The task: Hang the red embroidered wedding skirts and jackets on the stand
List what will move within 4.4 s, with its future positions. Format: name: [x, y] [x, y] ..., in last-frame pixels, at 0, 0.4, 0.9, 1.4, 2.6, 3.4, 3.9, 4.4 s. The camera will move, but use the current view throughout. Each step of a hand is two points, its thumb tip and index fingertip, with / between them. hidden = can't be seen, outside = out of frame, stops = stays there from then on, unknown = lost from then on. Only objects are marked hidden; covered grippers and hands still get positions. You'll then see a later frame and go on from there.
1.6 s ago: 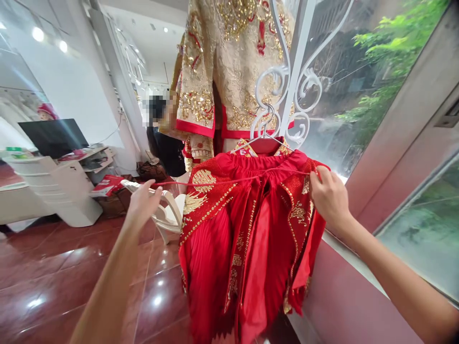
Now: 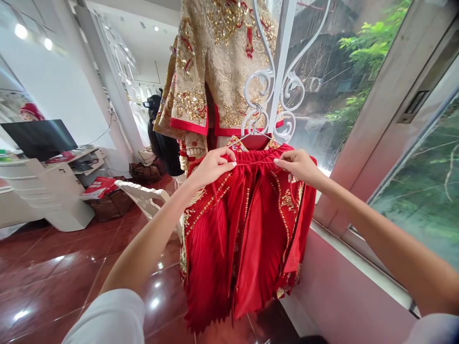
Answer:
red embroidered pleated skirt: [244, 234] [245, 234] [244, 227] [244, 229] [244, 228] stops
left hand: [234, 163]/[233, 163] [231, 148]/[232, 148] [254, 159]/[252, 164] [242, 164]/[242, 165] [244, 161]/[239, 161] [247, 161]/[243, 158] [244, 154]/[242, 151] [233, 164]/[231, 163]
right hand: [276, 160]/[283, 169] [267, 163]/[268, 167] [257, 158]/[248, 155] [262, 160]/[260, 161] [280, 152]/[277, 151] [291, 159]/[284, 164] [280, 138]/[279, 150] [283, 150]/[279, 154]

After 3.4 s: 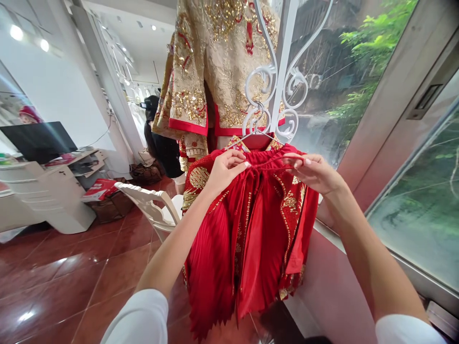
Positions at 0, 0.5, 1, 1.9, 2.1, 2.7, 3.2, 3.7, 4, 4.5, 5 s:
red embroidered pleated skirt: [247, 229] [247, 233] [246, 232] [249, 222] [250, 219] [249, 217] [250, 216] [250, 217] [250, 221] stops
left hand: [250, 164]/[246, 160] [247, 156]/[245, 153] [235, 167]/[233, 165] [230, 213]/[226, 210] [233, 216]/[230, 214] [237, 235]/[237, 239] [241, 203]/[234, 194] [259, 206]/[258, 205] [242, 186]/[243, 193] [234, 183]/[234, 195] [231, 206]/[232, 216]
right hand: [297, 161]/[289, 166] [284, 138]/[283, 151] [287, 151]/[283, 155] [283, 216]/[283, 208] [282, 217]/[284, 210] [266, 234]/[265, 232] [247, 203]/[247, 203] [244, 210]/[247, 215] [245, 212]/[244, 217] [246, 203]/[245, 211] [248, 225]/[248, 234]

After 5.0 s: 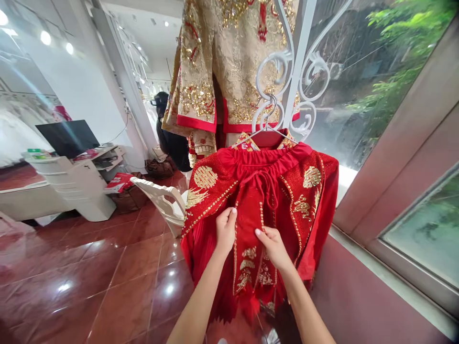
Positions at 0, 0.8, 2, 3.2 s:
left hand: [238, 208]/[239, 218] [197, 241]/[181, 234] [193, 206]/[198, 209] [221, 219]/[208, 202]
right hand: [255, 229]/[255, 238] [254, 236]/[255, 240] [222, 224]/[222, 215] [304, 228]/[325, 215]

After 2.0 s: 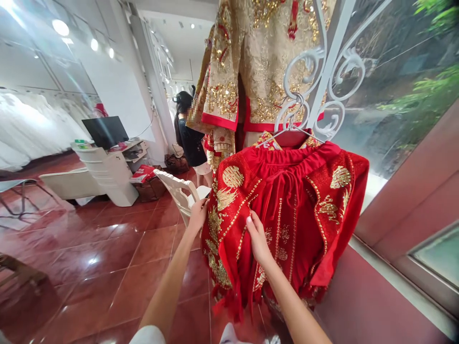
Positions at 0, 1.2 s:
left hand: [212, 198]/[215, 201] [238, 213]/[227, 195]
right hand: [240, 217]/[240, 209] [322, 231]/[347, 220]

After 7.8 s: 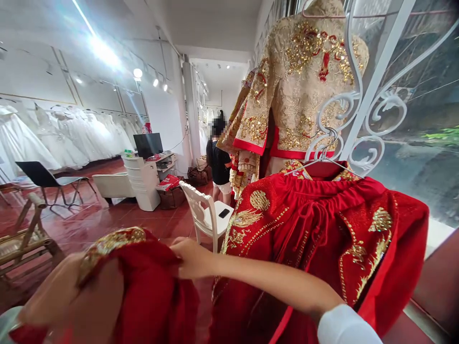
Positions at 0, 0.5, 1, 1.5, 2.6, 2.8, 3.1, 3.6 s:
red jacket with gold phoenix embroidery: [136, 291] [178, 225] [232, 224] [243, 256] [254, 242] [247, 247] [251, 246] [254, 242]
right hand: [171, 279]/[165, 279] [224, 169]/[216, 170] [252, 172]/[246, 172] [255, 180]/[244, 182] [263, 186]/[249, 170] [266, 186]/[255, 185] [271, 184]/[259, 182] [270, 188]/[260, 190]

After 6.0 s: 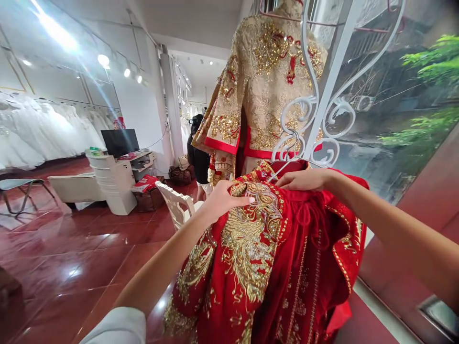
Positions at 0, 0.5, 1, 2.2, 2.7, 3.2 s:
red embroidered pleated skirt: [308, 258] [310, 256] [312, 254] [303, 264] [285, 256] [270, 241]
red jacket with gold phoenix embroidery: [229, 258] [235, 258] [233, 253] [232, 251] [213, 242] [208, 221]
left hand: [254, 204]/[250, 199] [257, 206]/[254, 198] [248, 202]/[249, 196] [282, 183]/[277, 184] [275, 177]/[270, 177] [283, 164]/[266, 170]

